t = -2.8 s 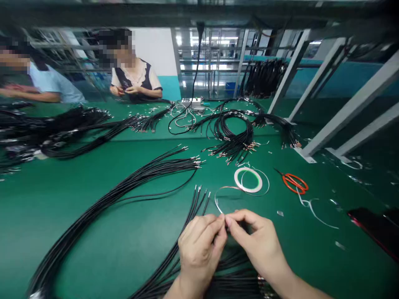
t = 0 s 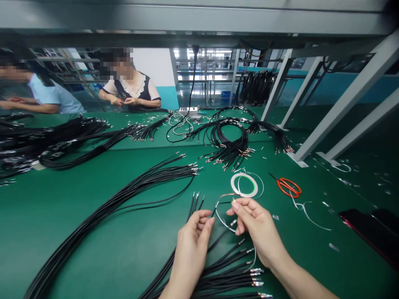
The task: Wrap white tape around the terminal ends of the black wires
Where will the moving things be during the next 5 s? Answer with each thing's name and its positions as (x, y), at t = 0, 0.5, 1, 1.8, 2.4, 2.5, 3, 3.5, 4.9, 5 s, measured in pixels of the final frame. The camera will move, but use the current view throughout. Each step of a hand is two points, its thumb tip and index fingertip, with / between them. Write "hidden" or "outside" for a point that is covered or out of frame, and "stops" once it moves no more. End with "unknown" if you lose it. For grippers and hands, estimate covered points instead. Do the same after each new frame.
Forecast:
white-backed tape strip: (219, 216) (219, 215) (221, 214) (224, 208) (225, 214) (225, 215) (224, 214) (223, 214) (219, 211) (218, 212)
black wire with metal terminal: (213, 215) (220, 223) (222, 221) (219, 217) (224, 219) (224, 219) (226, 218) (226, 216) (223, 215) (222, 216)
left hand: (212, 218)/(213, 217) (223, 226)/(224, 234) (224, 228)/(223, 230) (219, 228)/(223, 220) (221, 233)/(226, 223) (221, 234)/(228, 224) (220, 235)/(229, 218) (222, 231)/(227, 218) (222, 220)/(221, 219) (220, 218)/(219, 220)
right hand: (235, 203)/(233, 206) (225, 215)/(230, 209) (231, 208)/(232, 203) (231, 220)/(230, 225) (228, 222)/(230, 230) (228, 222)/(230, 230) (228, 222)/(230, 230) (227, 221)/(229, 228) (226, 221)/(220, 219) (225, 223)/(219, 222)

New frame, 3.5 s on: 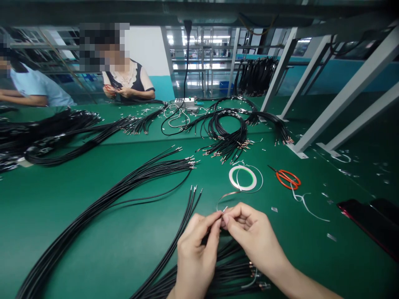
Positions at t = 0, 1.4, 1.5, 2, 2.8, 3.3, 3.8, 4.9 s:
left hand: (219, 227)/(224, 214) (218, 216)/(218, 214) (216, 214)/(216, 215) (215, 216)/(214, 213) (217, 215)/(218, 221) (217, 215)/(220, 223) (214, 213)/(219, 226) (214, 214)/(219, 228)
right hand: (224, 217)/(226, 224) (223, 217)/(216, 215) (222, 218)/(216, 217) (222, 218)/(220, 224) (224, 217)/(220, 224) (223, 216)/(222, 226) (221, 215)/(216, 211) (221, 216)/(218, 221)

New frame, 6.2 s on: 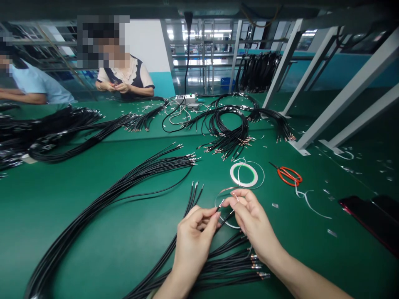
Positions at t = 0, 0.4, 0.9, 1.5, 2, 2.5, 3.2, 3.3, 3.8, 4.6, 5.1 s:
white-backed tape strip: (218, 203) (214, 203) (214, 203) (228, 200) (220, 211) (220, 212) (219, 218) (221, 217) (221, 203) (197, 202) (208, 203)
black wire with metal terminal: (218, 210) (222, 216) (222, 218) (242, 253) hidden hidden hidden hidden hidden hidden hidden
left hand: (220, 216)/(220, 212) (222, 215)/(222, 217) (222, 215)/(223, 219) (240, 251)/(239, 251) (214, 216)/(218, 210) (210, 221)/(218, 214) (207, 219)/(216, 216) (208, 220)/(216, 217) (213, 221)/(218, 217) (207, 221)/(214, 218) unknown
right hand: (232, 197)/(234, 196) (225, 205)/(233, 194) (223, 207)/(232, 195) (231, 201)/(226, 193) (222, 215)/(218, 215) (219, 219)/(221, 225) (223, 213)/(221, 224) (225, 212)/(223, 223) (232, 229)/(223, 208) (216, 220)/(214, 210) unknown

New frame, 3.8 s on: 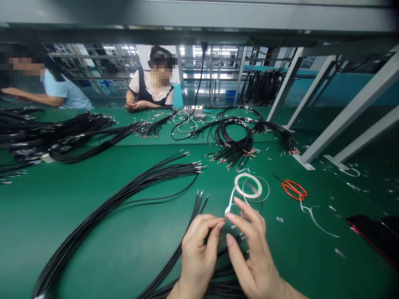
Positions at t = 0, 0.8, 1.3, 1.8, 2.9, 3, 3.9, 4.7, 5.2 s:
white-backed tape strip: (228, 211) (204, 208) (215, 210) (225, 212) (225, 205) (225, 203) (236, 210) (234, 213) (234, 212)
black wire with metal terminal: (205, 203) (205, 203) (205, 203) (205, 203) (222, 219) (224, 219) (225, 216) (230, 221) (231, 221)
right hand: (238, 238)/(231, 216) (222, 228)/(220, 218) unknown

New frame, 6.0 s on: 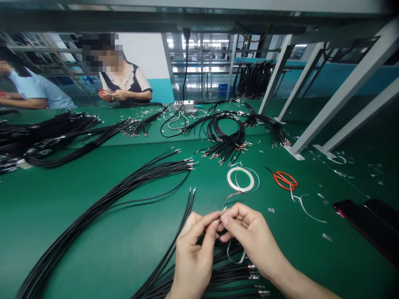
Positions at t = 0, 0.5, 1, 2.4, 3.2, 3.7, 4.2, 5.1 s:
black wire with metal terminal: (221, 215) (216, 216) (215, 212) (214, 214) (214, 215) (211, 213) (215, 217) (218, 218)
left hand: (216, 226)/(221, 214) (215, 220)/(217, 215) (215, 213)/(216, 213) (214, 219)/(213, 218) (216, 220)/(219, 217) (214, 216)/(214, 210) (213, 224)/(216, 215) (213, 229)/(222, 213)
right hand: (222, 215)/(222, 223) (220, 216)/(219, 223) (218, 216)/(214, 217) (219, 223)/(218, 228) (219, 218)/(225, 233) (219, 219)/(221, 227) (221, 222)/(221, 228) (222, 219)/(225, 228)

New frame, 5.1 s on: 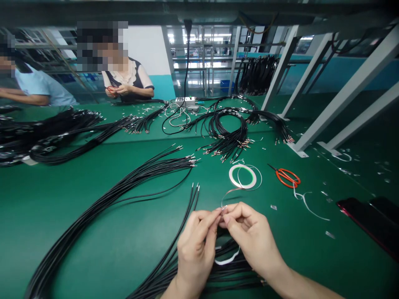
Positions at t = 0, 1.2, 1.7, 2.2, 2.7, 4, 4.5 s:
white-backed tape strip: (223, 205) (218, 204) (219, 205) (215, 205) (214, 205) (212, 186) (207, 188)
black wire with metal terminal: (220, 214) (216, 212) (215, 211) (216, 213) (216, 211) (209, 194) (204, 195)
left hand: (215, 225)/(224, 210) (217, 214)/(217, 212) (216, 213)/(216, 214) (216, 212)/(219, 222) (216, 213)/(219, 221) (212, 198)/(211, 195) (205, 199)/(206, 195)
right hand: (224, 216)/(227, 224) (220, 216)/(220, 220) (223, 216)/(219, 221) (222, 214)/(219, 220) (221, 212)/(220, 217) (214, 198)/(213, 204) (208, 196)/(209, 201)

